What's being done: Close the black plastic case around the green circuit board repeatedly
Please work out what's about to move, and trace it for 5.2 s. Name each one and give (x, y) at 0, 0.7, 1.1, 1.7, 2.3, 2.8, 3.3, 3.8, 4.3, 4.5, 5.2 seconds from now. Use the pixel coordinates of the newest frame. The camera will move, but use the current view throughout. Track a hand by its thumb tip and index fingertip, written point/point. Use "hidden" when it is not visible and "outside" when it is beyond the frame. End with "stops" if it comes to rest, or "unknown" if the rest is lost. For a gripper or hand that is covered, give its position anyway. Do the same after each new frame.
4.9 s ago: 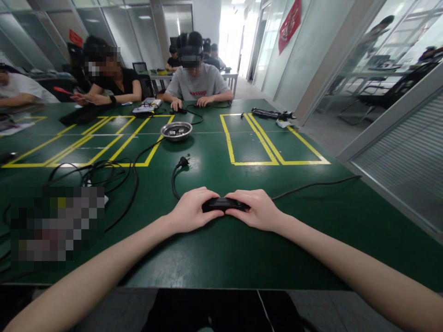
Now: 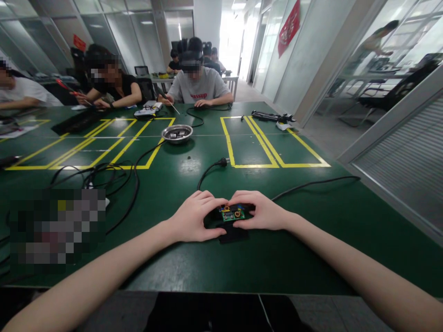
green circuit board with black power cord: (232, 214) (229, 215) (228, 215) (227, 213) (224, 210) (223, 208) (226, 207) (228, 220) (226, 214) stops
black plastic case base: (234, 234) (234, 234) (234, 234) (234, 234) (234, 234) (234, 234) (234, 234) (234, 234) (227, 218) stops
left hand: (226, 233)/(228, 205) (223, 229)/(221, 208) (220, 223)/(226, 201) (215, 212)/(216, 210) (214, 209)/(215, 209) (213, 208)/(214, 209) (213, 206)/(214, 207) (208, 219)/(207, 221) (209, 214)/(209, 214) (210, 214)/(211, 215) (211, 213)/(212, 217)
right hand: (234, 224)/(226, 212) (234, 221)/(226, 213) (235, 225)/(223, 203) (230, 219)/(223, 209) (230, 214)/(220, 208) (233, 214)/(220, 207) (242, 205)/(242, 206) (245, 215)/(245, 218) (243, 211)/(243, 214) stops

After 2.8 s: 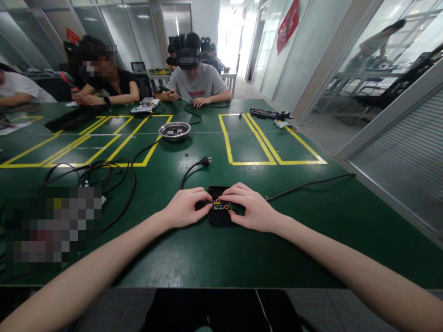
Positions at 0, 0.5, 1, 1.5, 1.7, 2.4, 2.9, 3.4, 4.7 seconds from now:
green circuit board with black power cord: (221, 206) (224, 204) (225, 217) (223, 211) stops
left hand: (210, 206)/(211, 206) (211, 203)/(212, 204) (206, 217)/(204, 219) (206, 211)/(206, 211) (207, 212)/(208, 212) (208, 211)/(209, 214) (208, 213)/(208, 217) (211, 214)/(210, 213) (215, 219)/(216, 186)
right hand: (230, 211)/(217, 205) (240, 203)/(239, 203) (242, 212)/(242, 215) (240, 208)/(240, 211) (242, 206)/(240, 211) (243, 208)/(243, 211) (240, 202)/(237, 205) (240, 200)/(238, 202) (238, 197)/(229, 189)

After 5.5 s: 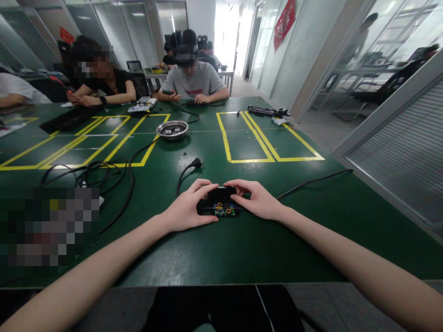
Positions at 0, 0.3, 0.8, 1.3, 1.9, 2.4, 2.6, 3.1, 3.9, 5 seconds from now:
black plastic case lid: (223, 194) (223, 196) (226, 201) (225, 203) (226, 206) (225, 206) (223, 205) (222, 206) (223, 207) (222, 200)
left hand: (215, 219)/(220, 188) (215, 219)/(221, 191) (215, 219)/(221, 196) (216, 219)/(219, 201) (217, 219)/(219, 206) (214, 216)/(216, 205) (214, 215)/(216, 205) (217, 212)/(212, 208) (225, 217)/(216, 208) (220, 210)/(217, 201)
right hand: (231, 197)/(222, 188) (233, 197)/(224, 191) (236, 203)/(236, 202) (235, 207)/(240, 206) (239, 219)/(240, 209) (237, 218)/(226, 207) (234, 216)/(220, 202) (229, 212)/(218, 202) (226, 216)/(222, 204) (224, 207)/(219, 197)

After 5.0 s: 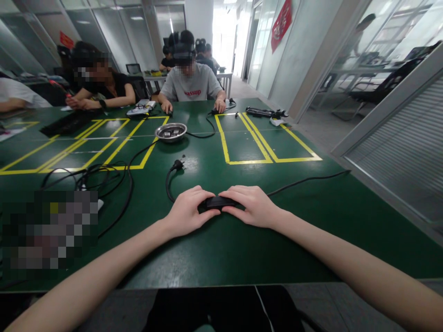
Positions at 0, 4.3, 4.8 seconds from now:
green circuit board with black power cord: (220, 204) (303, 159) (233, 214)
black plastic case base: (220, 207) (295, 162) (223, 226)
left hand: (219, 211)/(215, 202) (212, 212)/(216, 209) (220, 223)/(222, 203)
right hand: (223, 208)/(217, 198) (296, 162)/(301, 161) (235, 214)/(232, 214)

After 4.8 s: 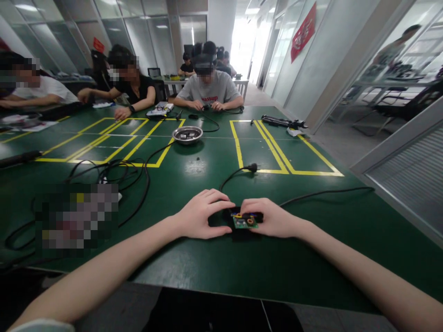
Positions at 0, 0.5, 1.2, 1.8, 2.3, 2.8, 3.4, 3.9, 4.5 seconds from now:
green circuit board with black power cord: (244, 221) (236, 220) (232, 212) (231, 212) (232, 210) (231, 208) (233, 207) (233, 221) (235, 220)
black plastic case lid: (234, 211) (229, 202) (230, 194) stops
black plastic case base: (241, 232) (238, 229) (238, 229) (238, 229) (238, 229) (238, 229) (238, 229) (238, 229) (241, 222)
left hand: (231, 229)/(234, 209) (230, 227)/(227, 216) (223, 217)/(222, 209) (222, 215)/(220, 211) (222, 213)/(221, 209) (223, 211)/(222, 208) (220, 208)/(222, 207) (218, 219)/(221, 220) (219, 219)/(217, 222)
right hand: (246, 222)/(243, 222) (238, 233)/(227, 204) (233, 223)/(234, 208) (234, 221)/(238, 208) (235, 220)/(234, 204) (237, 216)/(234, 200) (253, 210)/(251, 212) (255, 225)/(254, 227) (249, 215)/(253, 223)

